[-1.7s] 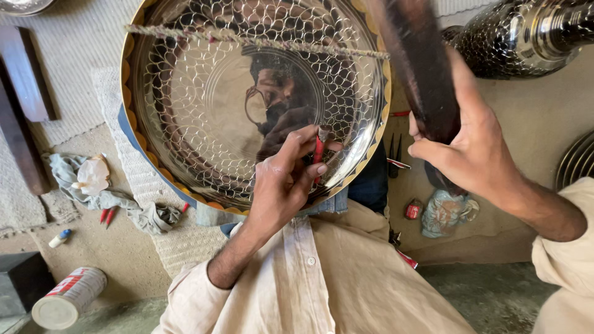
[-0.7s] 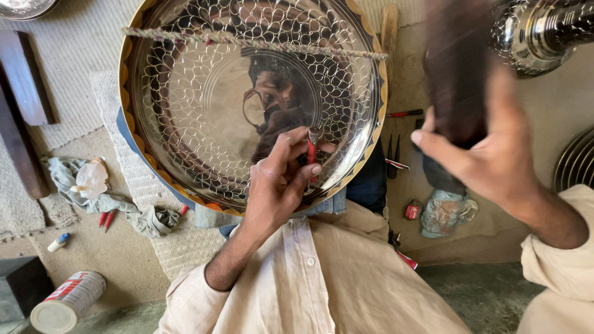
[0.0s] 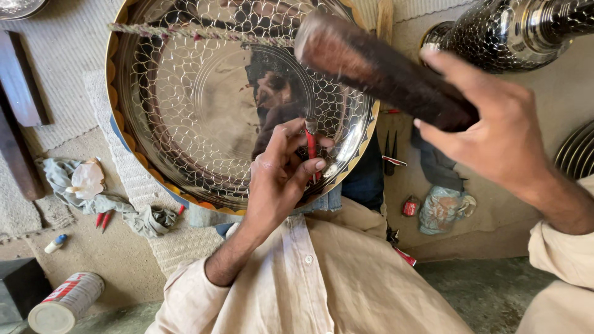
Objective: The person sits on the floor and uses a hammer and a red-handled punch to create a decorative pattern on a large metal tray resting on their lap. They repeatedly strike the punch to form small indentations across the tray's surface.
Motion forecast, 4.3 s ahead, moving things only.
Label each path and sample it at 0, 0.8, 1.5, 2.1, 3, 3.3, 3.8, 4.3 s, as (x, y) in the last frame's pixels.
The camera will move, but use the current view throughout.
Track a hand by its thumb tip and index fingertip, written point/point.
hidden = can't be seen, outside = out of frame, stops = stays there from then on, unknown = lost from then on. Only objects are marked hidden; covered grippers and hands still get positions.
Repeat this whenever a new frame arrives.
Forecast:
dark wooden mallet stick: (413, 91) (395, 117) (395, 114) (441, 70) (388, 119) (471, 83) (402, 140) hidden
red-handled metal punch: (312, 146) (317, 143) (319, 143) (320, 139) (318, 144) (228, 195) hidden hidden
left hand: (320, 157)/(307, 119) (324, 160)/(311, 122) (325, 159)/(312, 121) (323, 159)/(315, 121) (319, 156)/(317, 121) (246, 186)/(227, 174) (210, 184)/(200, 172) (208, 171)/(219, 162)
right hand: (420, 121)/(436, 48) (416, 133)/(381, 82) (419, 133)/(386, 80) (421, 130)/(401, 62) (427, 136)/(388, 88) (443, 130)/(490, 69) (394, 142)/(400, 127) (349, 133)/(339, 131)

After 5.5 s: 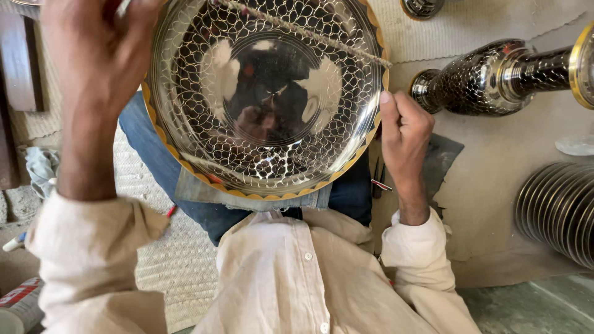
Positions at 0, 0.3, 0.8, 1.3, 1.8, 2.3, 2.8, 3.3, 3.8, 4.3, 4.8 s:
dark wooden mallet stick: hidden hidden hidden hidden hidden hidden hidden hidden hidden (469, 167) (418, 151)
red-handled metal punch: hidden hidden outside outside (154, 8) outside (96, 107) (109, 142) (244, 141) (273, 144) (284, 153)
left hand: (134, 13)/(129, 18) outside outside/(165, 3) (190, 4)/outside (177, 20)/(159, 18) (142, 13)/(146, 13) (101, 115)/(101, 99) (147, 153)/(102, 132) (256, 157)/(248, 123) (277, 165)/(277, 125) (279, 172)/(287, 135)
right hand: (385, 93)/(394, 119) (377, 99)/(383, 121) (374, 125)/(375, 146) (374, 121)/(377, 144) (383, 59)/(388, 34) (414, 86)/(424, 61) (405, 183)/(418, 162) (374, 196)/(375, 181) (379, 191)/(380, 170) (409, 198)/(435, 163) (385, 192)/(426, 150)

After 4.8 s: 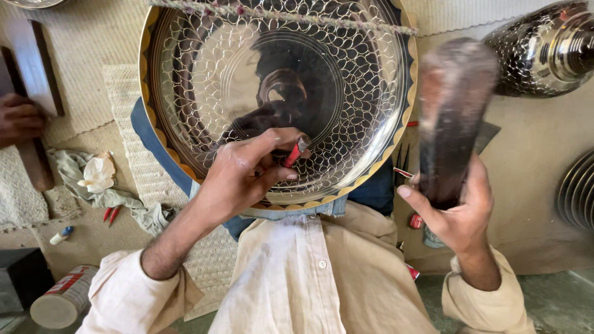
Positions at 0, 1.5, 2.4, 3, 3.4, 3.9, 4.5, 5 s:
dark wooden mallet stick: (448, 144) (379, 139) (398, 132) (366, 138) (389, 144) (496, 160) (373, 152) (396, 136)
red-handled metal punch: (295, 153) (297, 154) (297, 154) (297, 154) (284, 142) (290, 151) stops
left hand: (291, 174)/(298, 134) (292, 169)/(306, 133) (292, 168)/(307, 133) (291, 168)/(307, 135) (286, 161)/(286, 129) (289, 169)/(293, 136) (291, 167)/(302, 135) (285, 165)/(304, 136)
right hand: (409, 189)/(459, 143) (396, 181)/(411, 115) (400, 179)/(409, 118) (398, 176)/(397, 125) (385, 181)/(412, 134) (424, 171)/(523, 125) (393, 179)/(401, 121) (394, 178)/(415, 120)

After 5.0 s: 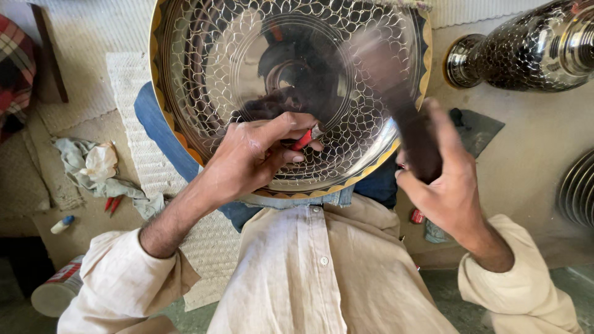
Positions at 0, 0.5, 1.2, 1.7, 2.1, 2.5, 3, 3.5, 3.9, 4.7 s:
dark wooden mallet stick: (408, 125) (431, 105) (387, 139) (407, 124) (412, 108) (496, 95) (440, 81) (424, 86) (454, 80) (408, 93)
red-handled metal punch: (303, 139) (305, 136) (302, 138) (273, 112) (290, 123) (291, 124) (293, 118) (293, 117) (292, 117) (295, 121)
left hand: (294, 153)/(314, 123) (294, 150)/(313, 121) (296, 151)/(313, 119) (281, 129)/(279, 97) (290, 138)/(290, 107) (291, 139)/(292, 107) (293, 135)/(293, 101) (293, 134)/(295, 103) (291, 132)/(295, 100) (293, 136)/(293, 115)
right hand: (404, 169)/(430, 109) (404, 168)/(412, 107) (418, 165)/(413, 109) (416, 156)/(429, 102) (423, 130)/(440, 87) (425, 130)/(490, 67) (415, 138)/(404, 85) (413, 140)/(413, 77) (411, 133)/(432, 74) (417, 136)/(431, 74)

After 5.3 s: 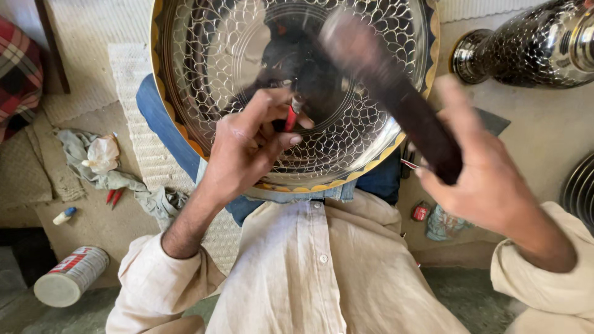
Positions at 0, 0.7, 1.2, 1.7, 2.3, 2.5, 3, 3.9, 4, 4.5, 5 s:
dark wooden mallet stick: (411, 111) (443, 98) (438, 93) (441, 97) (391, 123) (386, 133) (459, 120) (393, 109) (405, 119) (492, 73) (406, 86)
red-handled metal punch: (291, 117) (299, 123) (298, 121) (300, 122) (298, 131) (298, 132) (293, 131) (296, 132) stops
left hand: (294, 137)/(294, 100) (295, 137)/(304, 106) (293, 136)/(302, 104) (293, 137)/(303, 105) (296, 142)/(308, 109) (295, 143)/(306, 112) (301, 147)/(290, 111) (299, 147)/(292, 114) (300, 146)/(291, 114) (299, 147)/(295, 116) (302, 146)/(297, 116)
right hand: (423, 170)/(440, 85) (416, 159)/(429, 101) (416, 164)/(421, 100) (418, 163)/(434, 99) (418, 166)/(433, 103) (419, 167)/(425, 110) (419, 169)/(455, 128) (432, 142)/(397, 94) (434, 140)/(406, 86) (439, 131)/(467, 57) (425, 139)/(429, 65)

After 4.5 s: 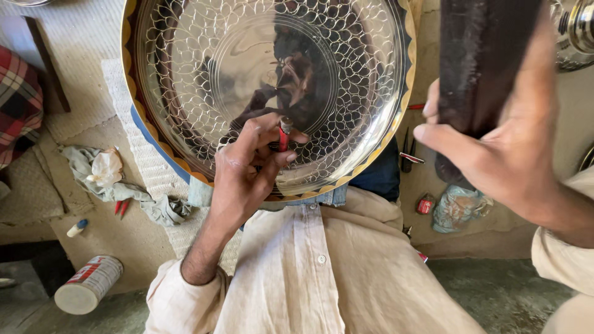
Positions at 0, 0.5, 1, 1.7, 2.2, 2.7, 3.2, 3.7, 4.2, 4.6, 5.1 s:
dark wooden mallet stick: (478, 65) (391, 81) (417, 76) (401, 94) (389, 135) (396, 113) (378, 123) (405, 106) (379, 121) (383, 124) (375, 109)
red-handled metal punch: (284, 137) (286, 137) (288, 137) (290, 139) (290, 142) (292, 142) (294, 141) (295, 136) stops
left hand: (287, 150)/(279, 120) (289, 150)/(280, 121) (289, 150)/(285, 117) (291, 153)/(288, 122) (290, 154)/(292, 123) (290, 156)/(295, 124) (293, 156)/(295, 126) (296, 149)/(293, 118) stops
right hand: (427, 127)/(448, 51) (416, 135)/(412, 58) (421, 138)/(404, 73) (417, 151)/(390, 91) (417, 156)/(407, 93) (413, 158)/(418, 87) (412, 162)/(397, 100) (436, 133)/(449, 88) (415, 151)/(415, 96) (416, 139)/(404, 76) (407, 137)/(401, 75)

